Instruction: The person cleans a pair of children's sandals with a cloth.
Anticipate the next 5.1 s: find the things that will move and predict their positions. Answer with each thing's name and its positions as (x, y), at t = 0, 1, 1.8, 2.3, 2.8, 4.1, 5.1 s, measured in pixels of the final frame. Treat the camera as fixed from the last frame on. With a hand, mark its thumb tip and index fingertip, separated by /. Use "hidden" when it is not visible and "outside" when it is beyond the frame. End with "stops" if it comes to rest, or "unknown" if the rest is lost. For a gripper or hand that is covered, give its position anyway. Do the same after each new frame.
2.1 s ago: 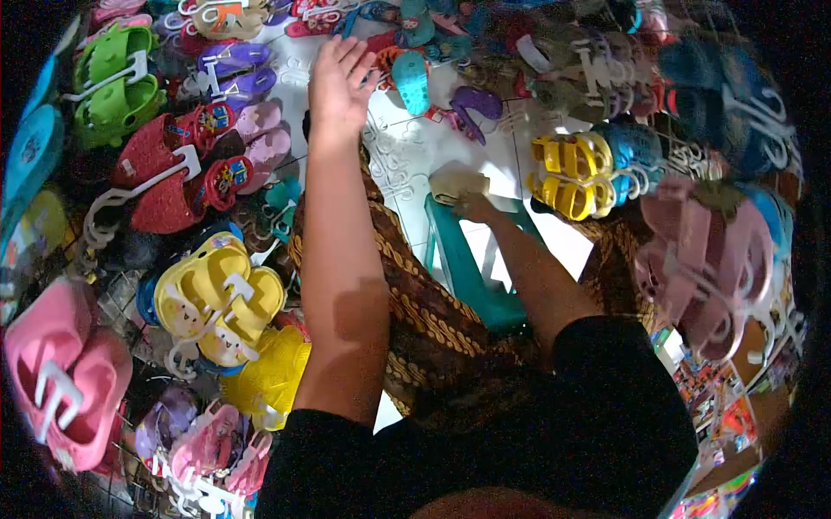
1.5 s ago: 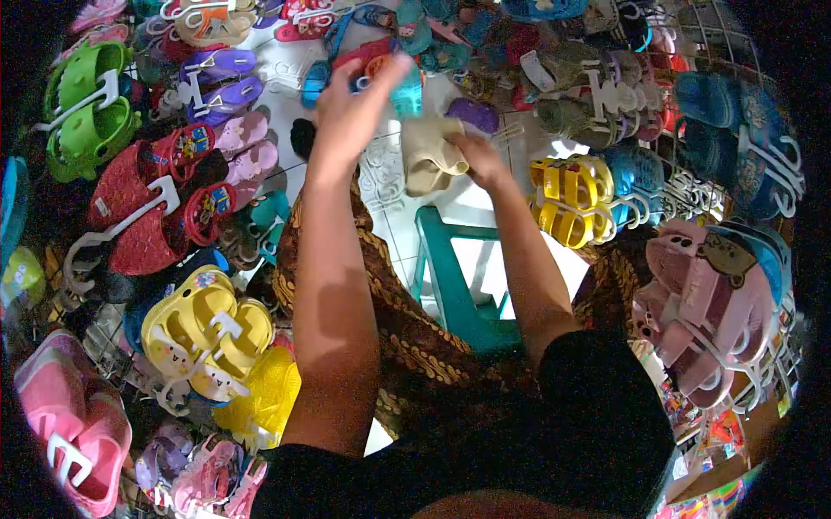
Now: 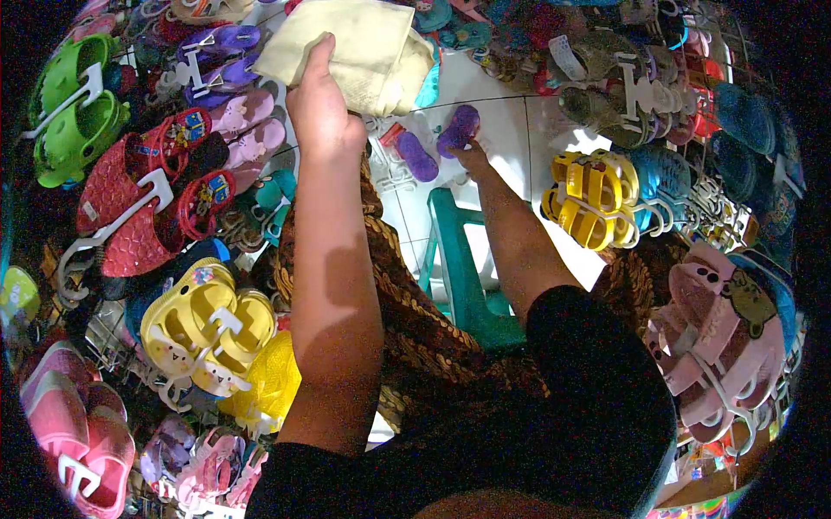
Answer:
cream cleaning cloth: (353, 54) (354, 51) (499, 443) (491, 460) (499, 443) (522, 439) (507, 447)
purple child's sandal with pink straps: (458, 131) (498, 133) (686, 435) (660, 341) (596, 351) (600, 339) (605, 334)
purple child's sandal with pink straps: (412, 152) (448, 139) outside (539, 413) (536, 409) (537, 406) (539, 414)
left hand: (328, 36)/(321, 31) (297, 37)/(320, 25) (564, 419)/(587, 387) (535, 429)/(557, 396) (538, 416)/(559, 368) (569, 400)/(576, 367) (558, 407)/(563, 388)
right hand: (450, 147)/(455, 138) (497, 165)/(491, 140) outside (617, 415)/(644, 392) (590, 448)/(591, 401) (599, 447)/(611, 407) (610, 433)/(619, 394)

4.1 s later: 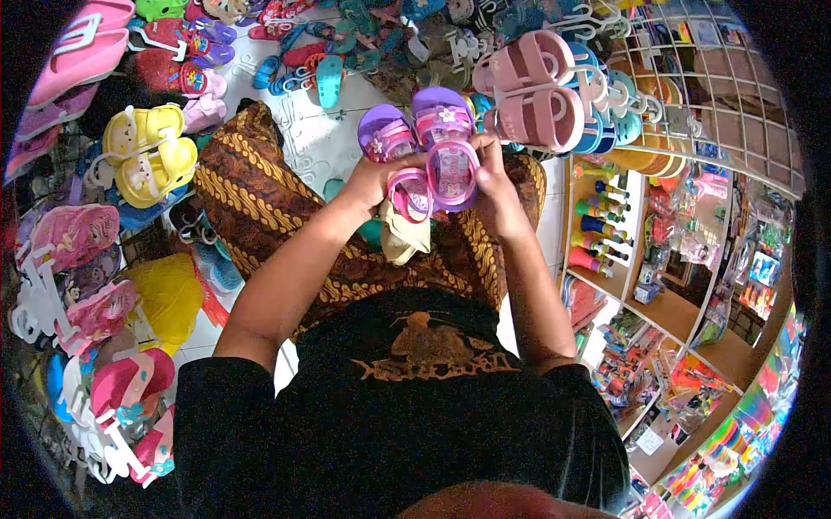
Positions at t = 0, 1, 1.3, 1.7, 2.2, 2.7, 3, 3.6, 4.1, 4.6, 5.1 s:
cream cleaning cloth: (404, 236) (389, 241) (383, 234) (382, 232) (382, 226) (386, 224) (383, 217) (352, 217) (369, 227) (373, 214) (377, 199)
purple child's sandal with pink straps: (447, 147) (453, 153) (442, 139) (442, 141) (433, 134) (438, 130) (436, 128) (437, 173) (432, 156) (424, 148) (330, 112)
purple child's sandal with pink straps: (397, 161) (402, 171) (389, 159) (390, 159) (390, 153) (388, 151) (390, 146) (414, 212) (422, 208) (383, 221) (303, 191)
left hand: (426, 159)/(425, 142) (421, 173)/(422, 165) (405, 160)/(410, 153) (402, 164)/(408, 154) (407, 159)/(410, 148) (411, 154)/(404, 134) (389, 136)/(395, 131) (384, 140)/(397, 142) (390, 143)/(390, 157) (370, 132)/(392, 148) (345, 139)/(350, 155)
right hand: (473, 171)/(464, 146) (476, 163)/(470, 147) (504, 167)/(478, 134) (444, 175)/(439, 174) (435, 175)/(444, 144) (428, 179)/(423, 161) (432, 178)/(437, 151) (467, 210)/(457, 182) (466, 189)/(465, 169) (474, 205)/(450, 189) (365, 214)/(387, 171)

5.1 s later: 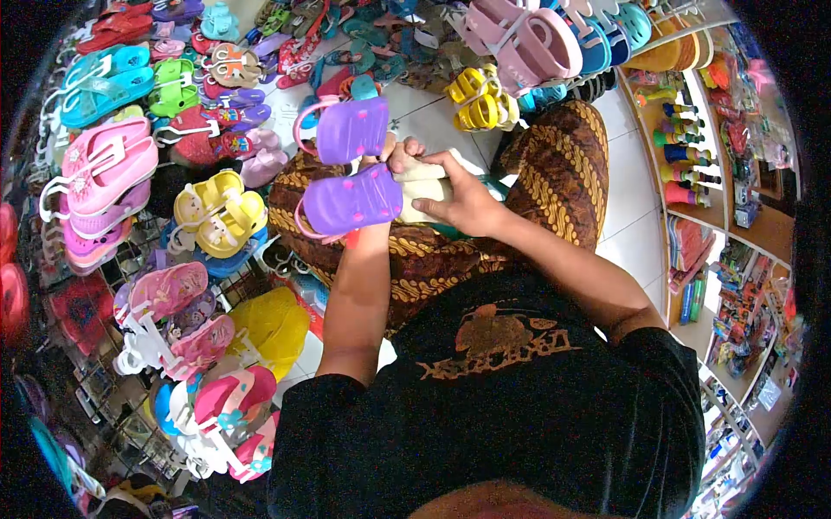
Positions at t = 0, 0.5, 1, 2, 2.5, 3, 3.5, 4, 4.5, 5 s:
cream cleaning cloth: (421, 189) (480, 189) (531, 177) (517, 178) (513, 171) (502, 192) (449, 205) (463, 168) (424, 188) (435, 201)
purple child's sandal with pink straps: (345, 130) (424, 134) (417, 134) (448, 207) (405, 96) (458, 199) (403, 216) (402, 208) (404, 205) (411, 205)
purple child's sandal with pink straps: (349, 204) (337, 163) (296, 148) (393, 143) (379, 172) (366, 200) (317, 233) (328, 244) stops
left hand: (368, 147)/(381, 159) (369, 134)/(400, 139) (388, 120)/(390, 98) (424, 158)/(437, 152) (412, 132)/(398, 154) (459, 234)/(442, 238) (387, 221)/(380, 194) (409, 212)/(392, 220) (393, 188)/(378, 174) (402, 193)/(388, 177)
right hand: (415, 206)/(422, 161) (477, 201)/(485, 164) (552, 154)/(513, 145) (536, 158)/(481, 152) (531, 154)/(486, 148) (508, 179)/(483, 152) (443, 193)/(432, 168) (467, 170)/(464, 141) (448, 210)/(419, 190) (453, 213)/(426, 206)

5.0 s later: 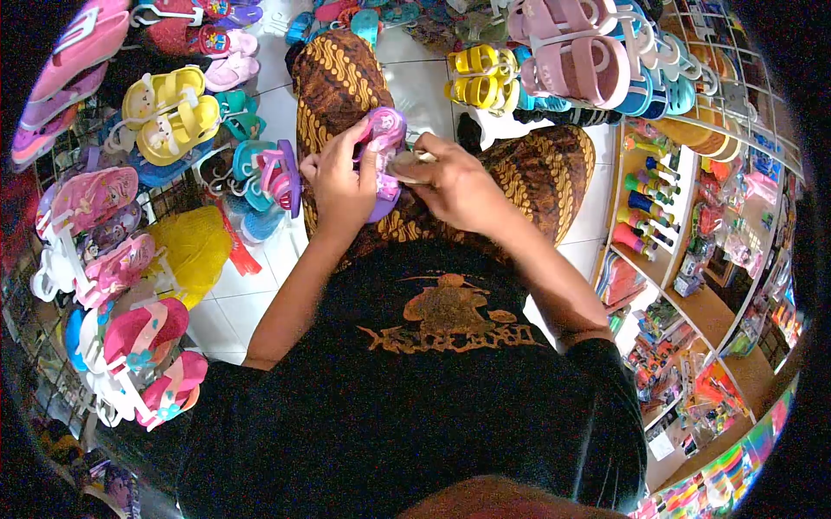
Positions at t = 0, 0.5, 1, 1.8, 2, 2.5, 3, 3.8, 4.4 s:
cream cleaning cloth: (408, 166) (447, 180) (434, 173) (415, 162) (443, 173) (454, 147) (469, 203) (452, 206) (443, 193)
purple child's sandal with pink straps: (380, 161) (381, 161) (392, 184) (378, 193) (385, 185) (392, 184) (379, 172) (391, 89) (413, 116)
purple child's sandal with pink straps: (280, 178) (286, 177) (301, 178) (295, 162) (292, 157) (291, 157) (298, 168) (350, 205) (349, 183)
left hand: (376, 146)/(367, 124) (376, 147)/(372, 122) (404, 201)/(404, 160) (398, 203)/(393, 191) (400, 203)/(396, 193) (406, 201)/(397, 192) (400, 198)/(385, 135) (434, 86)/(358, 8) (415, 85)/(371, 72)
right hand: (422, 184)/(397, 168) (445, 169)/(431, 154) (430, 177)/(424, 148) (428, 189)/(407, 176) (450, 192)/(433, 179) (449, 173)/(422, 154) (472, 177)/(463, 161) (444, 177)/(426, 171) (441, 163)/(422, 148)

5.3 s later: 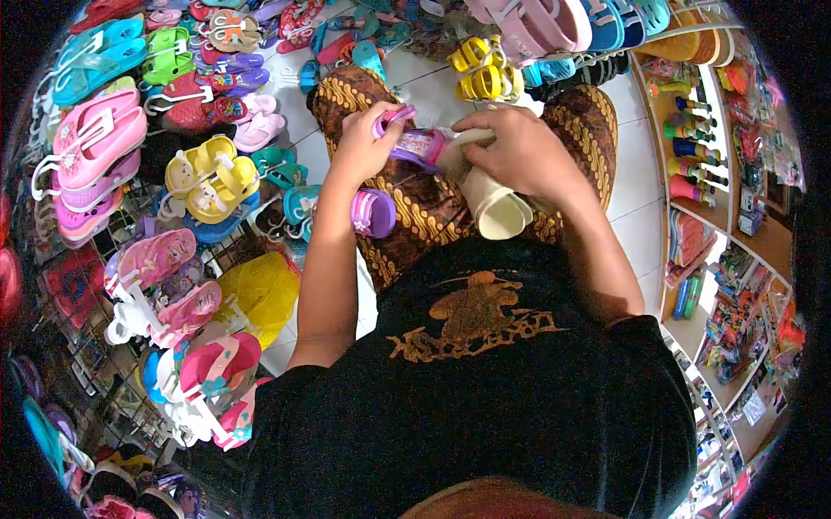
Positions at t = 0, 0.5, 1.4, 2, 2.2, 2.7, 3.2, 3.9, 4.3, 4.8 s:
cream cleaning cloth: (487, 195) (488, 161) (460, 152) (529, 168) (514, 207) (512, 210) (544, 177) (489, 182) (484, 190) (420, 137)
purple child's sandal with pink straps: (415, 143) (398, 128) (409, 137) (423, 147) (426, 148) (430, 156) (434, 158) (418, 154) (383, 160) (321, 109)
green plastic stool: (482, 173) (482, 173) (482, 173) (482, 173) (482, 173) (482, 173) hidden hidden (440, 148) (399, 99)
left hand: (406, 122)/(405, 110) (406, 129)/(409, 114) (409, 123)/(408, 118) (406, 119)/(401, 111) (407, 117)/(410, 104) (435, 161)/(430, 134) (428, 156)/(432, 138) (412, 153)/(414, 134) (378, 157)/(375, 141) (319, 106)/(314, 94)
right hand: (471, 156)/(466, 131) (424, 146)/(424, 140) (435, 181)/(414, 170) (506, 118)/(508, 139) (479, 171)/(473, 163) (463, 210)/(465, 176) (478, 147)/(469, 138) (461, 161)/(464, 168) (448, 176)/(451, 188) (395, 115)/(397, 118)

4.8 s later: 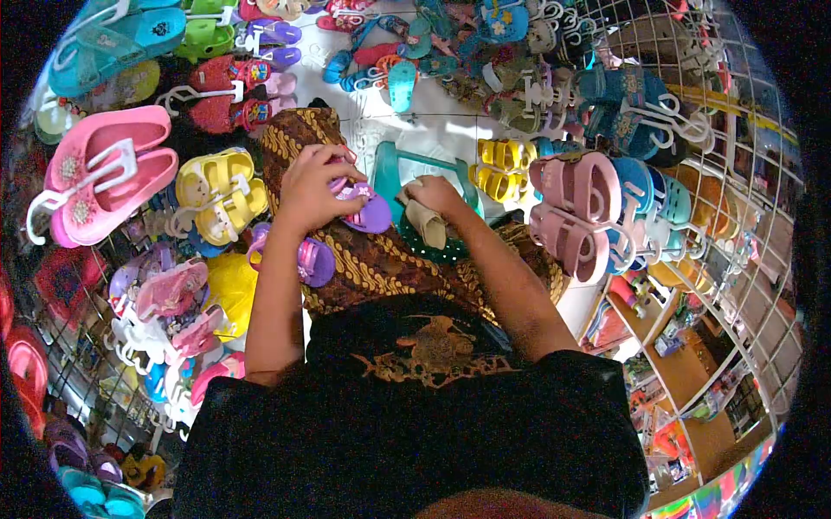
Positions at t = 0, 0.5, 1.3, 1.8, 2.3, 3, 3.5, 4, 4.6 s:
cream cleaning cloth: (425, 221) (415, 217) (412, 207) (433, 208) (432, 201) (375, 244) (434, 224) (428, 248) (415, 215)
purple child's sandal with pink straps: (361, 205) (362, 187) (384, 209) (363, 189) (368, 176) (373, 152) (371, 185) (370, 177) (368, 175)
purple child's sandal with pink straps: (304, 257) (304, 257) (304, 257) (304, 257) (304, 257) (332, 225) (368, 224) (382, 215) (375, 223)
green plastic stool: (426, 201) (435, 225) (467, 246) (463, 266) (463, 266) (463, 266) (463, 266) (463, 266) hidden
left hand: (360, 200)/(359, 182) (362, 183)/(360, 165) (385, 201)/(385, 183) (364, 182)/(369, 164) (372, 173)/(376, 156) (374, 141)/(369, 130) (370, 198)/(366, 166) (378, 223)/(351, 176) (364, 205)/(347, 189)
right hand: (412, 193)/(411, 189) (409, 192)/(429, 182) (409, 190)/(424, 181) (397, 205)/(385, 182) (405, 215)/(385, 193) (357, 221)/(348, 214) (416, 191)/(408, 188) (415, 265)/(412, 233) (421, 230)/(409, 200)

